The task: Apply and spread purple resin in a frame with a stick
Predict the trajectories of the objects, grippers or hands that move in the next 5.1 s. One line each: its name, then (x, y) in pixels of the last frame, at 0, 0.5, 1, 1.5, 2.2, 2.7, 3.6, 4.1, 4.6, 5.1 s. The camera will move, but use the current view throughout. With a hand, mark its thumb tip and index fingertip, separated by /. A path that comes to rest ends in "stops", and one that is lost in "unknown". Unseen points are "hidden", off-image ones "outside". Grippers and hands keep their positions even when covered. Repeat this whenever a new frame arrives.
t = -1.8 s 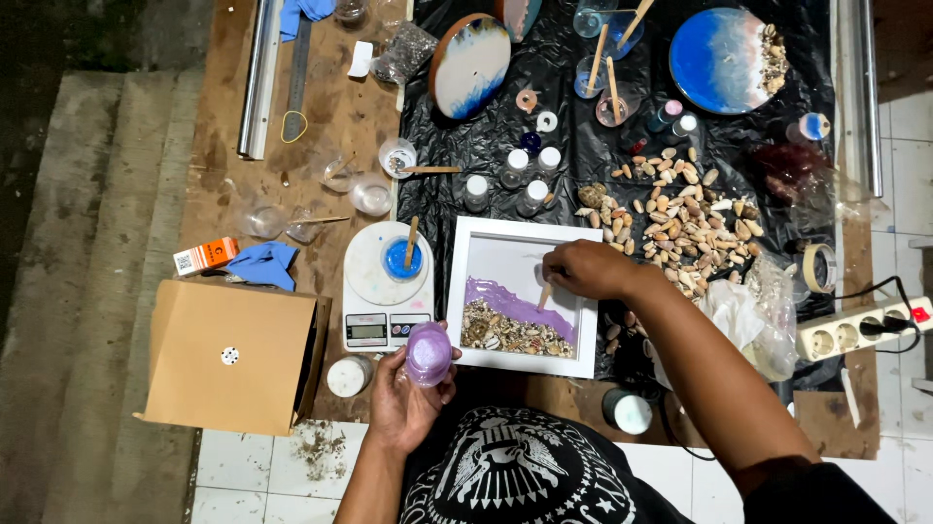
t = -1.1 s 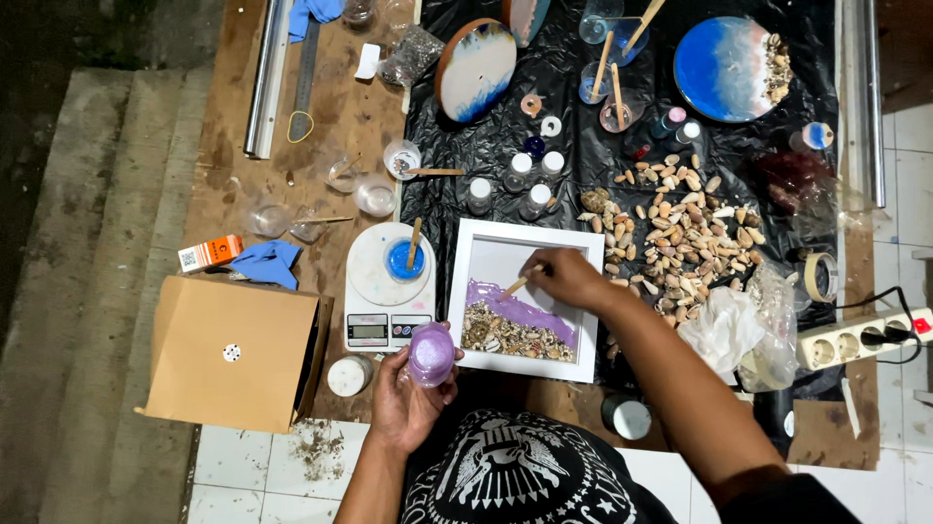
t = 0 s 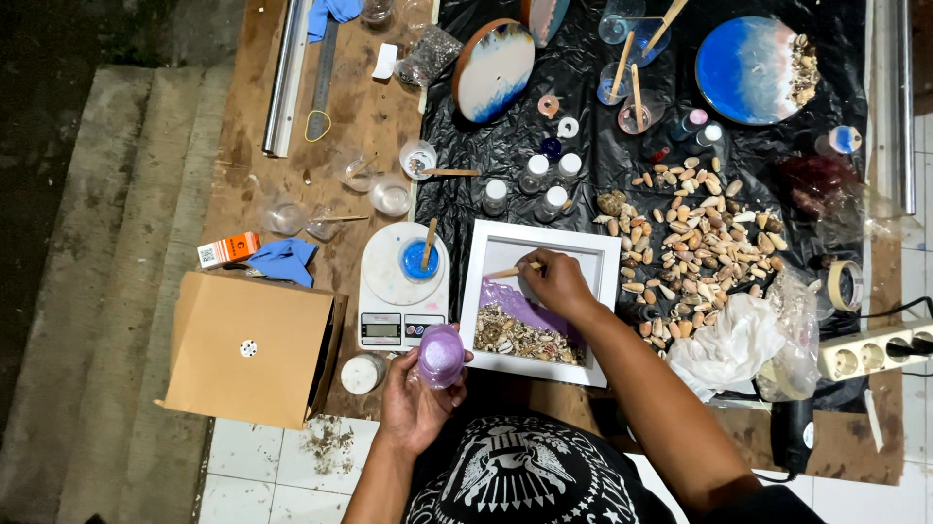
plastic cup of purple resin: (440, 355) (451, 349) (487, 334) (495, 338) (478, 305) (467, 310) (457, 323) stops
wooden craft stick with purple tip: (509, 272) (536, 266) (564, 310) (532, 331) (551, 283) (515, 271) (510, 269) (509, 265) (515, 274) (522, 268)
left hand: (417, 350)/(452, 334) (424, 347)/(451, 340) (458, 336)/(485, 314) (477, 337)/(497, 309) (454, 313)/(467, 286) (441, 319)/(457, 291) (430, 329)/(451, 303) (427, 331)/(448, 304) stops
right hand: (521, 265)/(520, 268) (551, 258)/(550, 262) (590, 314)/(581, 305) (549, 330)/(538, 321) (566, 279)/(562, 283) (527, 268)/(522, 263) (523, 262)/(522, 266) (524, 257)/(524, 262) (526, 267)/(525, 272) (535, 261)/(534, 265)

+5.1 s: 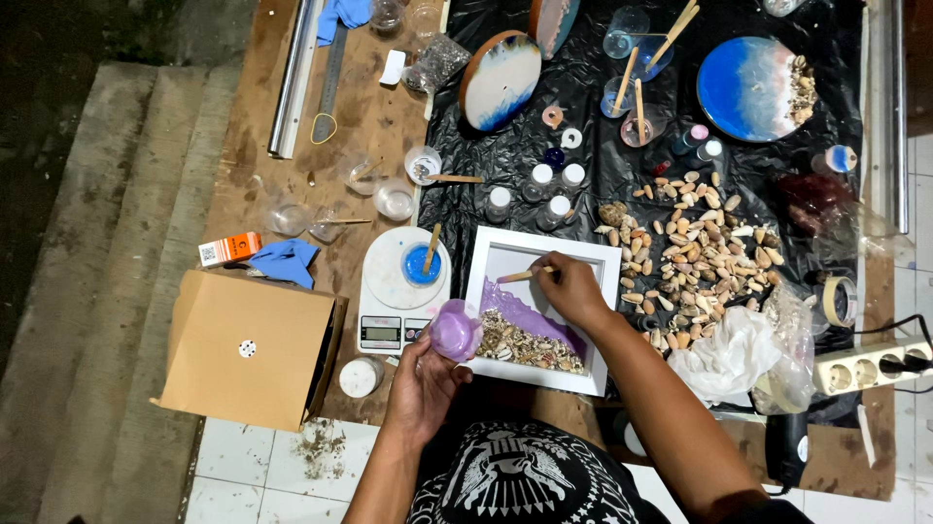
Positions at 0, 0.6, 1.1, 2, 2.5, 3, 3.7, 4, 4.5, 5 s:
plastic cup of purple resin: (455, 330) (459, 331) (458, 332) (492, 306) (482, 302) (477, 304) (467, 310) (458, 316) (435, 317) (429, 308)
wooden craft stick with purple tip: (523, 275) (527, 286) (521, 275) (534, 303) (535, 282) (525, 278) (536, 282) (542, 287) (534, 284) (530, 298)
left hand: (428, 337)/(449, 317) (432, 335)/(453, 317) (431, 337)/(449, 321) (471, 313)/(478, 288) (459, 313)/(465, 289) (454, 312)/(465, 290) (442, 319)/(458, 293) (431, 324)/(450, 300) (403, 323)/(430, 299) (397, 308)/(427, 288)
right hand: (536, 269)/(535, 273) (539, 280)/(537, 282) (535, 268)/(534, 273) (549, 297)/(539, 295) (552, 280)/(546, 274) (541, 275)/(538, 271) (551, 281)/(547, 273) (555, 279)/(554, 282) (550, 276)/(549, 278) (545, 299)/(547, 300)

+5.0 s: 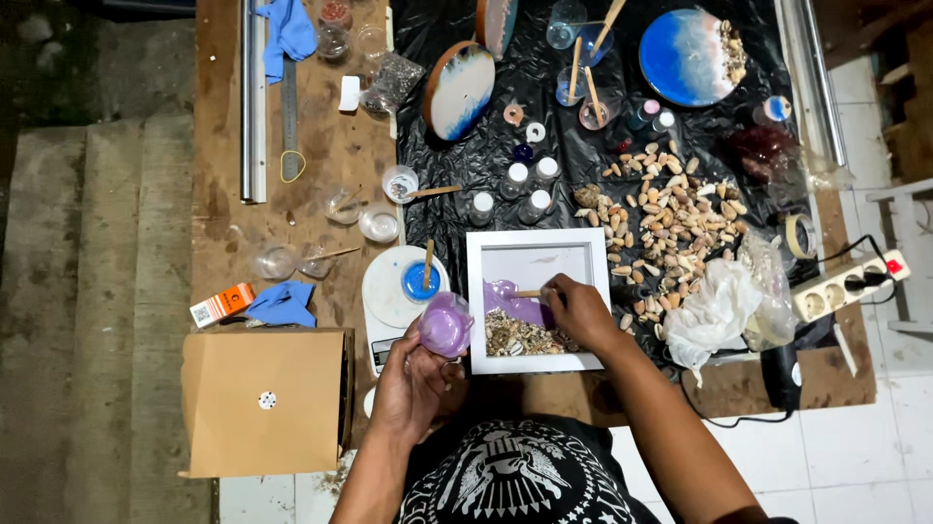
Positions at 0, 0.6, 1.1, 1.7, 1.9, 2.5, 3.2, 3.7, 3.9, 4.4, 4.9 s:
plastic cup of purple resin: (446, 326) (444, 321) (449, 319) (482, 331) (489, 338) (514, 305) (511, 294) stops
wooden craft stick with purple tip: (531, 294) (552, 295) (571, 298) (530, 328) (519, 325) (536, 303) (564, 309) (588, 315) (605, 319) (592, 306) (566, 298)
left hand: (417, 333)/(439, 307) (416, 323)/(442, 297) (421, 323)/(448, 303) (454, 333)/(474, 307) (461, 337)/(481, 312) (494, 308)/(497, 281) (509, 301)/(503, 265) (515, 301)/(510, 263) (516, 300)/(511, 264) (507, 299)/(503, 261) (501, 300)/(496, 264)
right hand: (546, 292)/(546, 292) (561, 284)/(563, 287) (585, 294)/(587, 294) (556, 335)/(545, 323) (537, 331)/(525, 315) (560, 305)/(548, 294) (587, 311)/(576, 305) (609, 322)/(603, 313) (627, 328)/(620, 315) (614, 313)/(608, 304) (585, 301)/(575, 295)

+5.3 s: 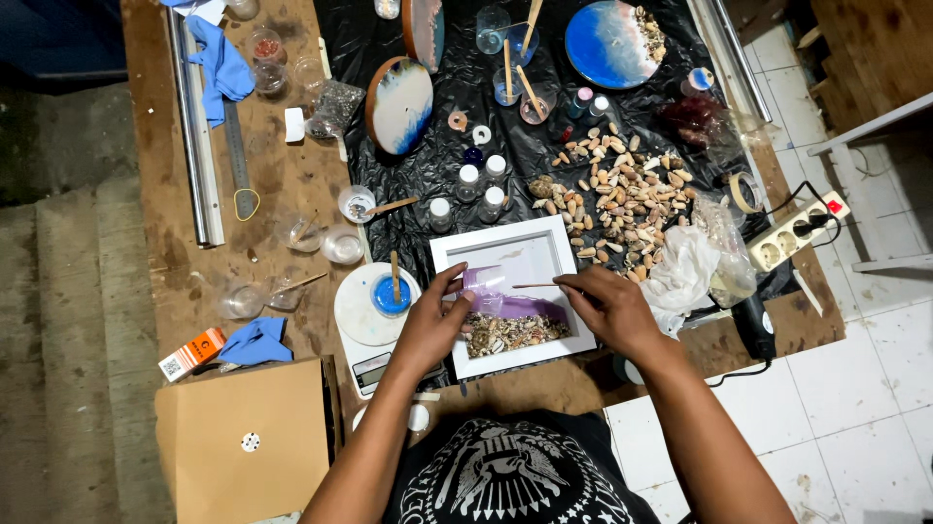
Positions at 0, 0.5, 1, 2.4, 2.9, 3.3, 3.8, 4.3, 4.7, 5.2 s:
plastic cup of purple resin: (484, 288) (487, 289) (486, 288) (491, 291) (485, 299) (483, 303) (484, 308) (484, 311) stops
wooden craft stick with purple tip: (541, 285) (529, 281) (509, 296) (537, 289) (525, 302) (510, 301) (506, 306) (517, 316) (515, 301) (511, 295)
left hand: (470, 294)/(464, 266) (469, 294)/(466, 265) (468, 293)/(468, 257) (480, 306)/(474, 274) (473, 306)/(466, 278) (461, 309)/(471, 285) (460, 314)/(470, 284) (458, 313)/(474, 280) (462, 319)/(471, 283) (464, 318)/(476, 284)
right hand: (564, 290)/(555, 279) (557, 286)/(548, 279) (532, 290)/(519, 287) (560, 289)/(557, 292) (541, 312)/(534, 305) (538, 308)/(525, 300) (523, 310)/(517, 307) (527, 336)/(514, 334) (528, 314)/(512, 306) (545, 310)/(529, 303)

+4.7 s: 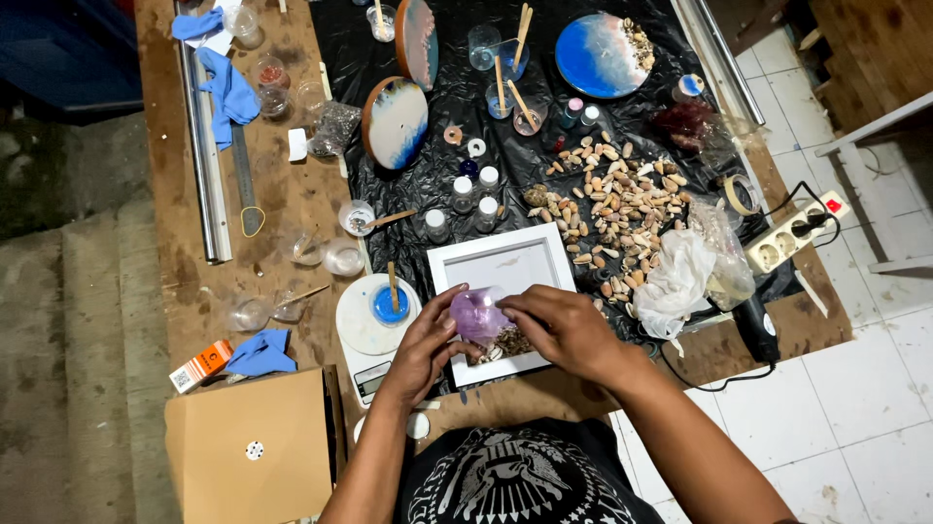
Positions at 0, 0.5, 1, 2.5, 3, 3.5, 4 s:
wooden craft stick with purple tip: (500, 304) (497, 298) (486, 308) (497, 323) (499, 314) (486, 314) (497, 322)
right hand: (513, 317)/(497, 309) (530, 312)/(515, 306) (523, 317)/(505, 311) (519, 328)/(508, 326) stops

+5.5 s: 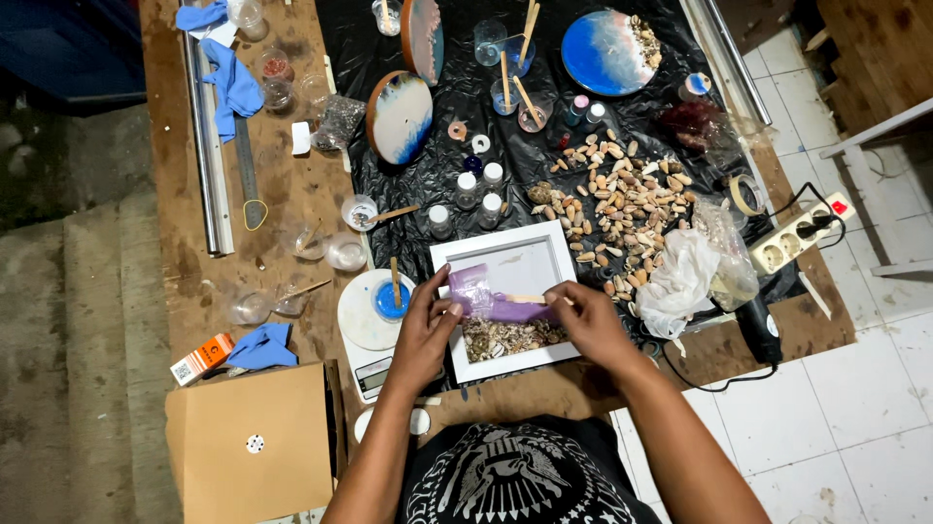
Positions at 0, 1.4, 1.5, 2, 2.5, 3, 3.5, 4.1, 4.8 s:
plastic cup of purple resin: (469, 291) (461, 297) (461, 296) (463, 298) (464, 300) (488, 300) (516, 292) (487, 280) (380, 328)
wooden craft stick with purple tip: (531, 298) (535, 301) (537, 301) (544, 304) (534, 303) (552, 287) (535, 295) (543, 287) (525, 291)
left hand: (456, 308)/(448, 270) (445, 313)/(439, 281) (442, 313)/(438, 281) (443, 310)/(441, 278) (440, 313)/(438, 279) (467, 312)/(465, 274) (500, 306)/(496, 266) (473, 302)/(459, 268) (368, 360)/(373, 312)
right hand: (549, 296)/(539, 307) (549, 302)/(548, 297) (554, 302)/(553, 296) (556, 306)/(558, 300) (542, 305)/(540, 298) (573, 287)/(565, 284) (559, 291)/(548, 292) (565, 285)/(561, 286) (535, 289)/(530, 285)

